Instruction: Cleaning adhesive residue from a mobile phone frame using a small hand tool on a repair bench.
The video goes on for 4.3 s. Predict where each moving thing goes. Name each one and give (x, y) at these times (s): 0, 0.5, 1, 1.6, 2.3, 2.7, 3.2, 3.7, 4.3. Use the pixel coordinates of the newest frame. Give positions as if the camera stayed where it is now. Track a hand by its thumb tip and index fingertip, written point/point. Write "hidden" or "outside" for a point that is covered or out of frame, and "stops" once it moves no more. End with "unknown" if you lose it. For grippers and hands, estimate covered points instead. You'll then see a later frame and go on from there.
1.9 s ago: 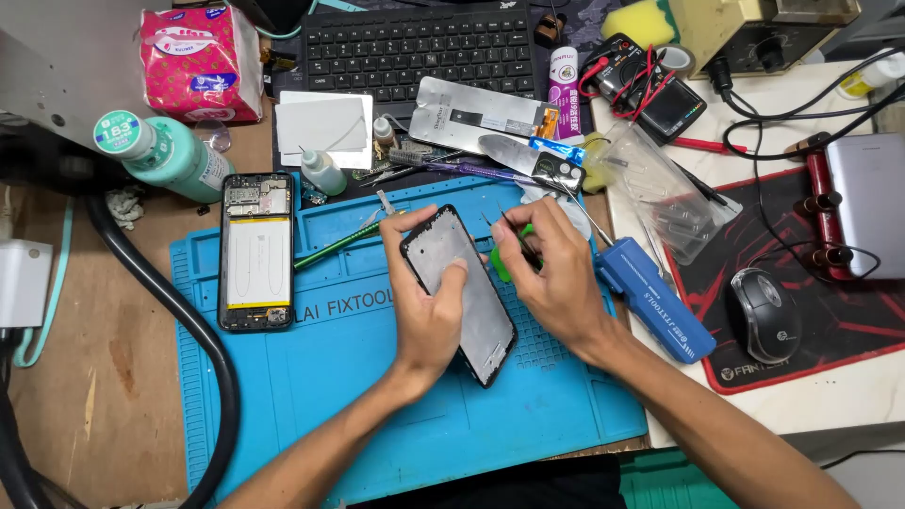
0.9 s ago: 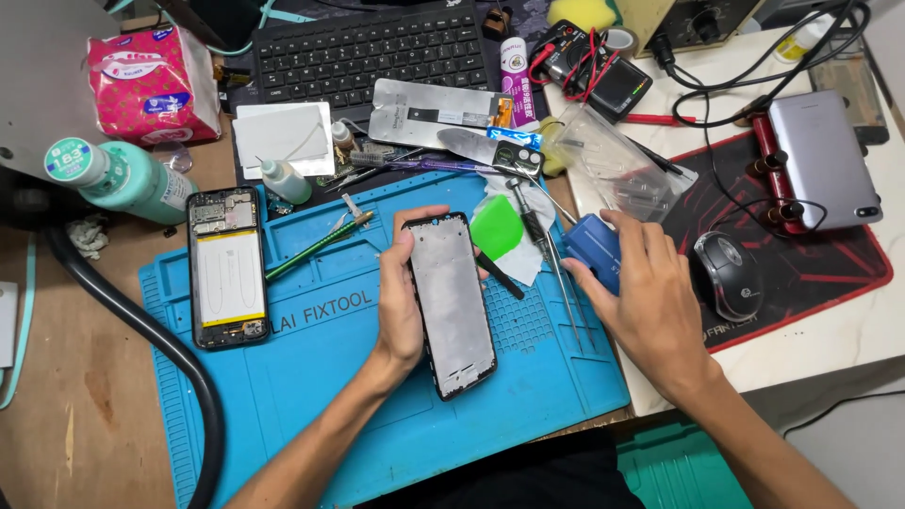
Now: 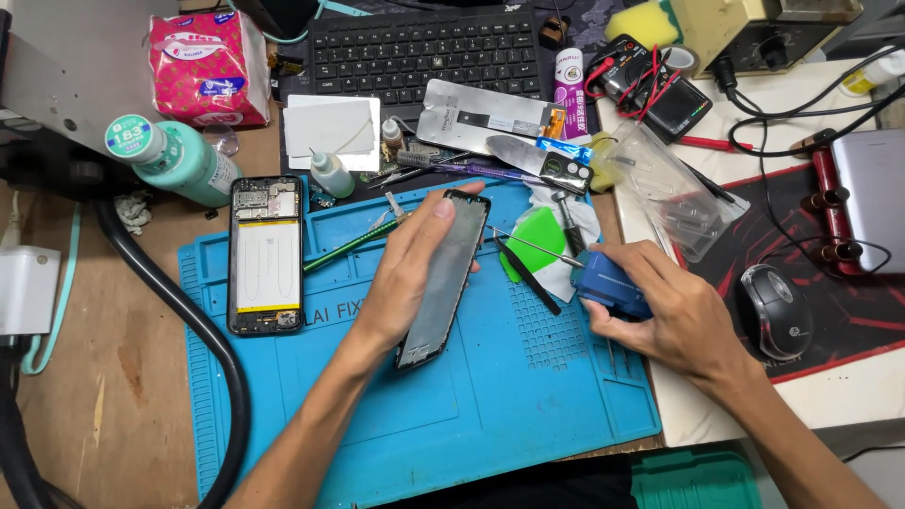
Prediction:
blue electric glue remover tool: (619, 287) (614, 289) (615, 287) (611, 292) (606, 294) (606, 301) (606, 302) (607, 307) (641, 271)
left hand: (449, 205)/(487, 182) (437, 201)/(476, 182) (439, 201)/(478, 181) (437, 201)/(474, 179) (432, 196)/(469, 174) (430, 197)/(468, 176) (423, 196)/(465, 175) (413, 190)/(458, 177) (449, 208)/(493, 203)
right hand: (588, 308)/(598, 252) (581, 311)/(587, 254) (583, 311)/(590, 253) (582, 313)/(582, 256) (579, 314)/(578, 259) (576, 324)/(578, 270) (579, 323)/(580, 270) (581, 333)/(581, 274) (604, 295)/(619, 232)

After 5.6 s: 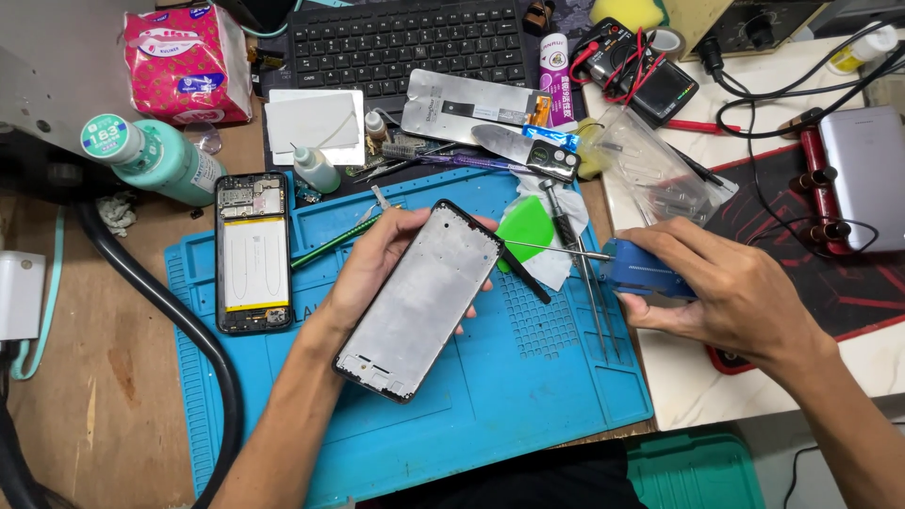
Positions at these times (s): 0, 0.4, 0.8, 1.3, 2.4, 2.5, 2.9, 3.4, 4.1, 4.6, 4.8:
left hand: (426, 209)/(497, 228) (428, 211)/(494, 230) (423, 211)/(494, 228) (427, 214)/(492, 231) (433, 221)/(495, 238) (432, 218)/(494, 238) (432, 219)/(495, 237) (434, 217)/(494, 238) (427, 196)/(486, 225) (456, 242)/(475, 219) (457, 252)/(460, 228)
right hand: (624, 297)/(625, 240) (624, 298)/(629, 241) (624, 304)/(627, 245) (624, 308)/(629, 249) (624, 314)/(624, 254) (625, 313)/(623, 256) (626, 311)/(625, 255) (624, 313)/(624, 260) (605, 274)/(641, 224) (558, 264)/(583, 211) (505, 267)/(503, 231)

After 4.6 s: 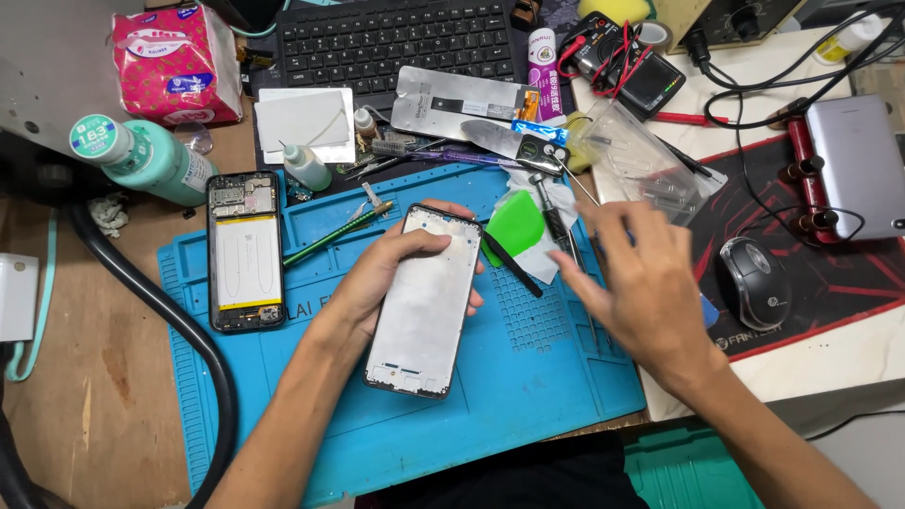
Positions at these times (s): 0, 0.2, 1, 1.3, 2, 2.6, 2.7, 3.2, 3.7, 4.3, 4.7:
phone frame with grey metal plate: (423, 301) (419, 290) (413, 281) (400, 276) (406, 273) stops
black tweezers: (509, 262) (504, 256) (513, 241) (510, 249) (517, 250) (516, 249) stops
left hand: (451, 240)/(470, 217) (452, 250)/(455, 227) (473, 265)/(421, 206) (465, 264)/(426, 195) (475, 256)/(430, 193) stops
right hand: (554, 260)/(577, 207) (501, 264)/(498, 229) (495, 242)/(502, 237) (497, 250)/(505, 247) (503, 249)/(510, 248) (503, 249)/(511, 251) (501, 247)/(508, 251) (490, 244)/(499, 244) (496, 251)/(506, 253) stops

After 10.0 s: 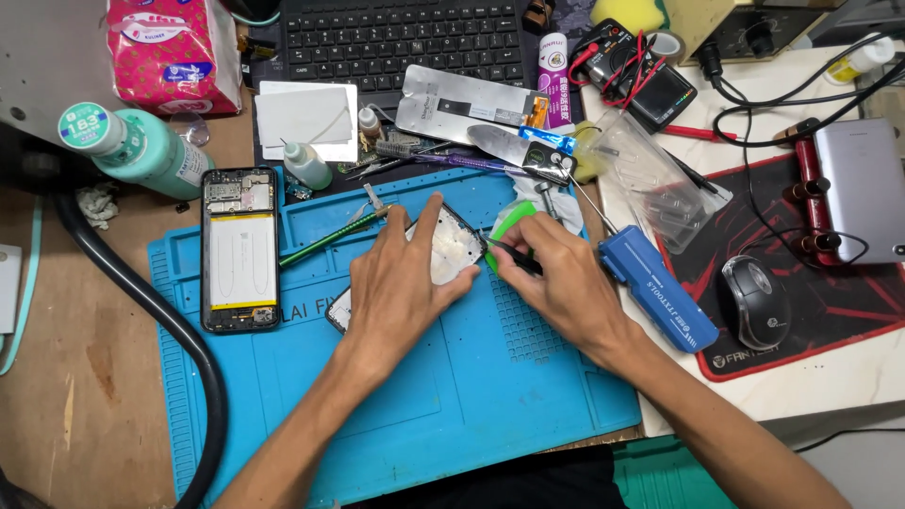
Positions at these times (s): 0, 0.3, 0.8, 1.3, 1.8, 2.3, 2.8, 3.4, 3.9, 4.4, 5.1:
phone frame with grey metal plate: (406, 277) (407, 278) (413, 286) (414, 288) (410, 283) (409, 280) (421, 276) (420, 283) (426, 281) (422, 279) (434, 269)
black tweezers: (519, 257) (519, 262) (521, 265) (519, 265) (521, 265) (518, 258) (527, 280) stops
left hand: (474, 266)/(437, 201) (473, 266)/(436, 201) (478, 267)/(435, 204) (479, 266)/(433, 203) (476, 269)/(435, 203) (472, 268)/(434, 197) (489, 266)/(459, 190) (495, 281)/(455, 201) (497, 279)/(456, 203) (492, 278)/(452, 199) (496, 289)/(493, 197)
right hand: (494, 251)/(503, 253) (496, 255)/(507, 259) (498, 256)/(511, 261) (496, 258)/(510, 262) (499, 261)/(512, 263) (505, 254)/(512, 230) (499, 239)/(504, 240) (509, 243)/(515, 249) (524, 225)/(537, 240) (525, 226)/(513, 223) (602, 286)/(653, 231)

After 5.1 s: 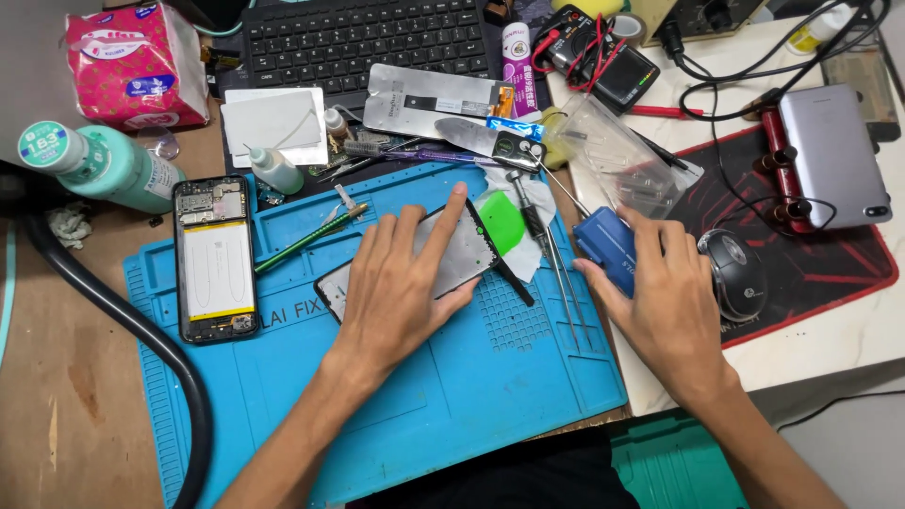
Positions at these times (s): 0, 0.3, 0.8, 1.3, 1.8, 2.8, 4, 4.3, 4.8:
phone frame with grey metal plate: (407, 264) (402, 262) (380, 263) (379, 266) (377, 265) (375, 262) (384, 271) (385, 271) (405, 269)
blue electric glue remover tool: (622, 262) (630, 269) (621, 294) (613, 295) (611, 297) (613, 297) (622, 271) (620, 270) (605, 280)
left hand: (473, 281)/(458, 187) (469, 280)/(448, 195) (448, 285)/(441, 196) (444, 292)/(445, 204) (440, 294)/(444, 205) (439, 292)/(442, 203) (455, 293)/(429, 213) (457, 295)/(431, 213) (478, 299)/(453, 206)
right hand: (579, 269)/(625, 211) (592, 277)/(628, 221) (592, 320)/(603, 259) (583, 327)/(593, 261) (584, 327)/(589, 264) (586, 323)/(591, 267) (584, 271)/(619, 224) (581, 271)/(612, 222) (616, 229)/(573, 224)

